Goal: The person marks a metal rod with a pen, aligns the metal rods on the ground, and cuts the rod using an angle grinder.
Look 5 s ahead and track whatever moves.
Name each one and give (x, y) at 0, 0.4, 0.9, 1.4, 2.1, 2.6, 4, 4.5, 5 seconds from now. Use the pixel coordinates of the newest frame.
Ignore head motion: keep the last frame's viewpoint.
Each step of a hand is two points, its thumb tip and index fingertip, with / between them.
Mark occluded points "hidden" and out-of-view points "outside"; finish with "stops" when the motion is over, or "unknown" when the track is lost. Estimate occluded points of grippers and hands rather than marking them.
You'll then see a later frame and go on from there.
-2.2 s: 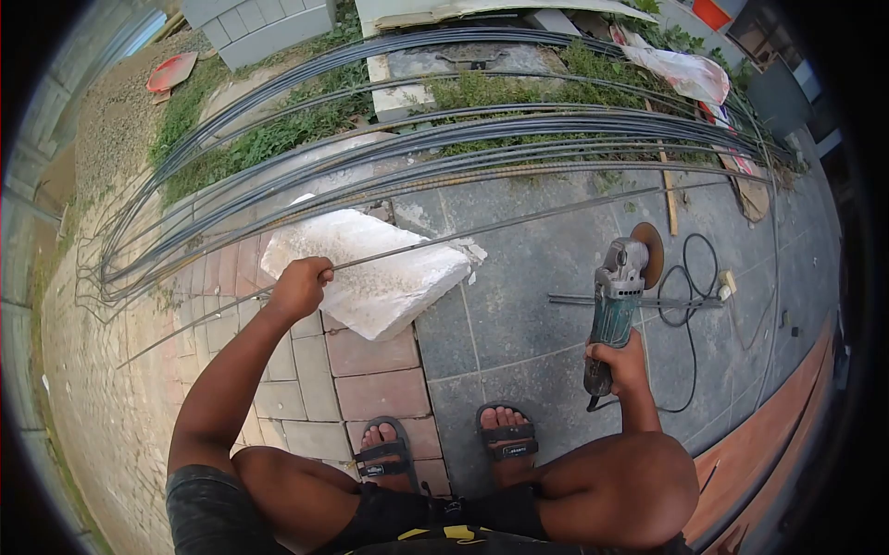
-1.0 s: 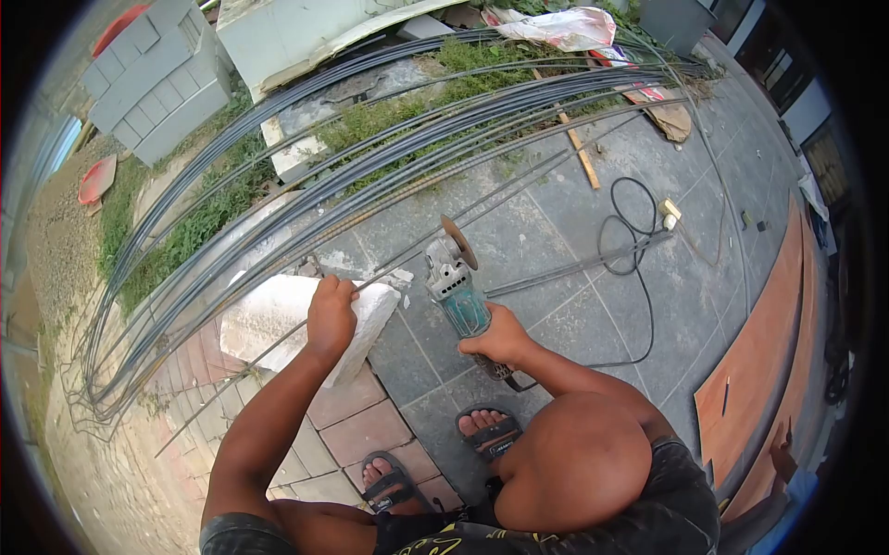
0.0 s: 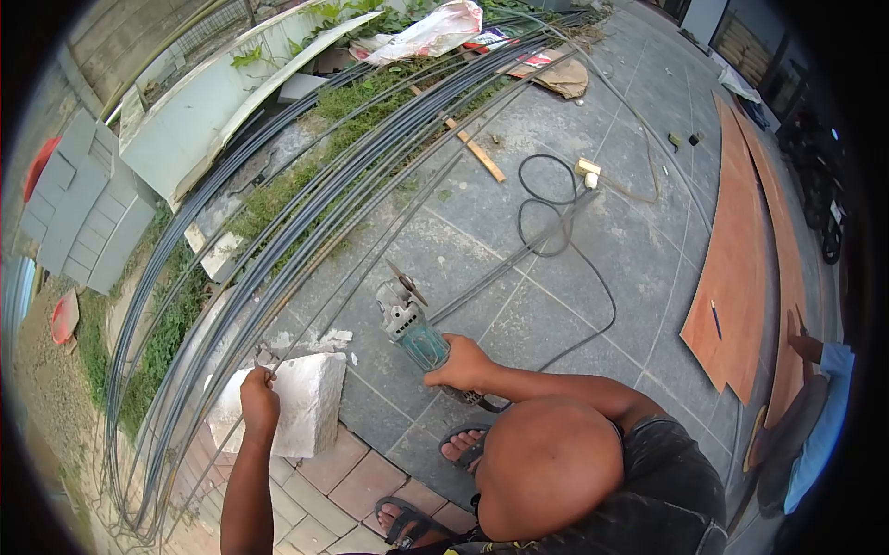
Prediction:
teal angle grinder: (417, 334) (418, 333) (418, 332) (415, 334) (375, 336) (371, 345) (354, 340) stops
long thin metal rod: (347, 282) (356, 284) (355, 281) (358, 287) (356, 284) (343, 297) stops
left hand: (265, 386)/(270, 381) (270, 386)/(275, 387) (272, 376)/(274, 391) (303, 367)/(300, 370) (307, 361)/(303, 363) (296, 374)/(302, 359) stops
right hand: (426, 381)/(439, 349) (428, 380)/(438, 353) (429, 379)/(437, 352) (425, 382)/(433, 353) (389, 382)/(402, 345) (381, 389)/(393, 347) (365, 378)/(379, 340) stops

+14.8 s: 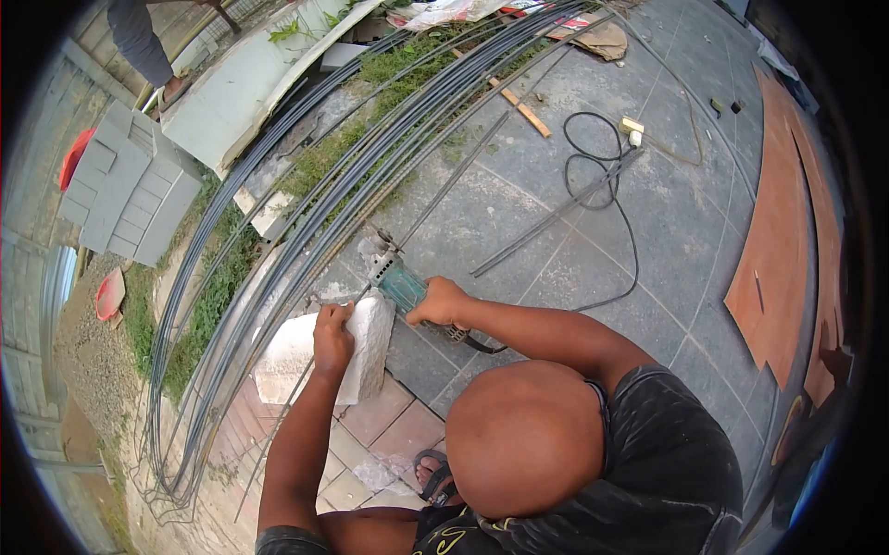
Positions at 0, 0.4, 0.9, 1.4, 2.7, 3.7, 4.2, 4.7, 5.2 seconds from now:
left hand: (340, 319)/(351, 305) (341, 320)/(352, 304) (341, 320)/(351, 305) (341, 319)/(351, 306) (341, 320)/(350, 306) (340, 321)/(350, 303) (352, 320)/(352, 312) (355, 308)/(353, 309) (354, 307)/(352, 310)

